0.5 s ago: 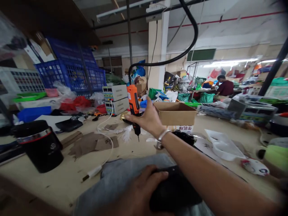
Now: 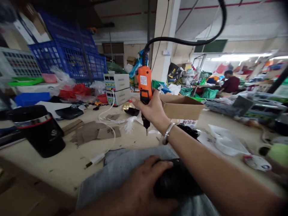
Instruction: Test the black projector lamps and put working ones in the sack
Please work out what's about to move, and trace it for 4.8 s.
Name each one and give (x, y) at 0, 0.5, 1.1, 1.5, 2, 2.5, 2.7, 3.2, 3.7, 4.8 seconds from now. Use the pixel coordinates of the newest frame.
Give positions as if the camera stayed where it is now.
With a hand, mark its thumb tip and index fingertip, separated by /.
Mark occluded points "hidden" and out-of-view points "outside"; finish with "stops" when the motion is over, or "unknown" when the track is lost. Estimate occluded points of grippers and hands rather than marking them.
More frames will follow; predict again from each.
black projector lamp: (178, 179) (173, 187) (177, 196) (178, 199) (178, 197) (170, 206) (172, 213) (175, 211) (174, 194) (175, 194)
orange electric screwdriver: (145, 93) hidden hidden hidden (231, 100) hidden hidden hidden hidden (243, 97)
left hand: (175, 210)/(173, 165) (165, 208)/(169, 171) outside/(171, 183) outside/(173, 187) outside/(174, 186) (160, 211)/(153, 176) outside/(159, 185) (158, 188)/(165, 181) outside/(170, 183) outside/(171, 183)
right hand: (136, 101)/(146, 92) (190, 104)/(199, 98) (201, 89)/(205, 109) (196, 93)/(200, 113) (196, 102)/(202, 123) unknown

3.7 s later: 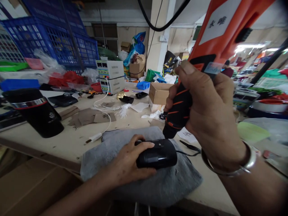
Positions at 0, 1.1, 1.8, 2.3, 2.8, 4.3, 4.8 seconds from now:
black projector lamp: (156, 154) (157, 153) (156, 153) (170, 168) hidden hidden hidden
orange electric screwdriver: (203, 63) (190, 69) (191, 67) (191, 88) hidden hidden hidden
left hand: (152, 173)/(153, 147) (152, 170)/(154, 146) (151, 167)/(154, 145) (162, 191)/(153, 147) unknown
right hand: (180, 64)/(175, 80) (168, 69)/(169, 87) (164, 77)/(168, 91) (183, 81)/(181, 82) unknown

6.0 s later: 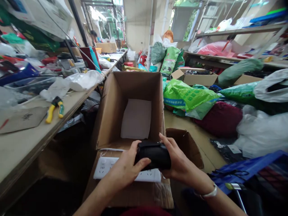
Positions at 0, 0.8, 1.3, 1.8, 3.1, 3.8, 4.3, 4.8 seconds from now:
black projector lamp: (153, 156) (151, 149) (151, 140) (119, 138) (122, 138) (136, 140) (146, 148) (149, 152)
left hand: (148, 157)/(144, 144) (143, 156)/(136, 151) (135, 154)/(129, 147) (109, 156)/(105, 151) (114, 136)/(115, 127) (127, 146)/(125, 144) (134, 159)/(136, 155) (134, 172)/(129, 137)
right hand: (166, 168)/(160, 134) (172, 167)/(166, 154) (173, 153)/(172, 154) (150, 168)/(151, 170) (148, 173)/(146, 171) (151, 166)/(151, 171) (153, 160)/(158, 146) (154, 167)/(159, 145)

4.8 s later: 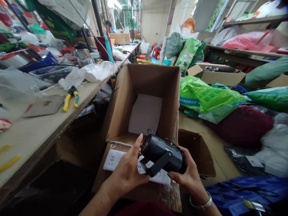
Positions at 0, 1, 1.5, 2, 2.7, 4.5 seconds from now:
black projector lamp: (163, 154) (165, 161) (166, 166) (166, 169) (162, 169) (199, 162)
left hand: (145, 173)/(142, 135) (159, 141)/(154, 150) (164, 138)/(156, 149) (170, 138)/(158, 151) (165, 143)/(156, 153) (221, 197)/(225, 180)
right hand: (168, 172)/(174, 148) (176, 152)/(170, 166) (174, 159)/(165, 176) (170, 164)/(163, 180) (170, 168)/(159, 184) unknown

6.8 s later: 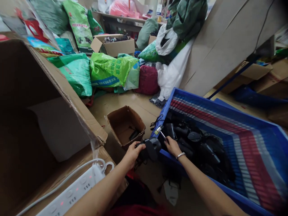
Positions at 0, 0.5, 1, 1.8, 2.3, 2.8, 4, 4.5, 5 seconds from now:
black projector lamp: (149, 149) (149, 147) (149, 147) (148, 151) (143, 148) (149, 152) hidden hidden hidden
small mallet with yellow tip: (163, 135) (176, 141) (220, 136) (177, 146) (166, 134) (170, 142) stops
black projector lamp: (134, 134) (134, 134) (134, 134) (134, 134) (134, 134) (134, 134) (134, 134) (134, 134) (128, 128)
left hand: (145, 146)/(144, 144) (143, 141)/(143, 141) (144, 141)/(142, 141) (145, 164)/(141, 142) (143, 154)/(136, 146) (152, 156)/(143, 148) (76, 146)/(69, 136) unknown
right hand: (164, 139)/(164, 140) (182, 152)/(177, 141) (197, 149)/(193, 138) (173, 153)/(171, 149) (171, 141)/(168, 136) (156, 165)/(157, 139) unknown

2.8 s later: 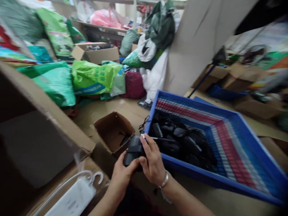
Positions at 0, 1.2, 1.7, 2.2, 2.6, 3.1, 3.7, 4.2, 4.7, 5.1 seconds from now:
black projector lamp: (125, 139) (125, 139) (125, 139) (118, 134) (111, 129) (100, 150) (105, 170) (109, 163) (103, 174) (106, 178)
left hand: (138, 156)/(131, 150) (56, 158)/(47, 149) unknown

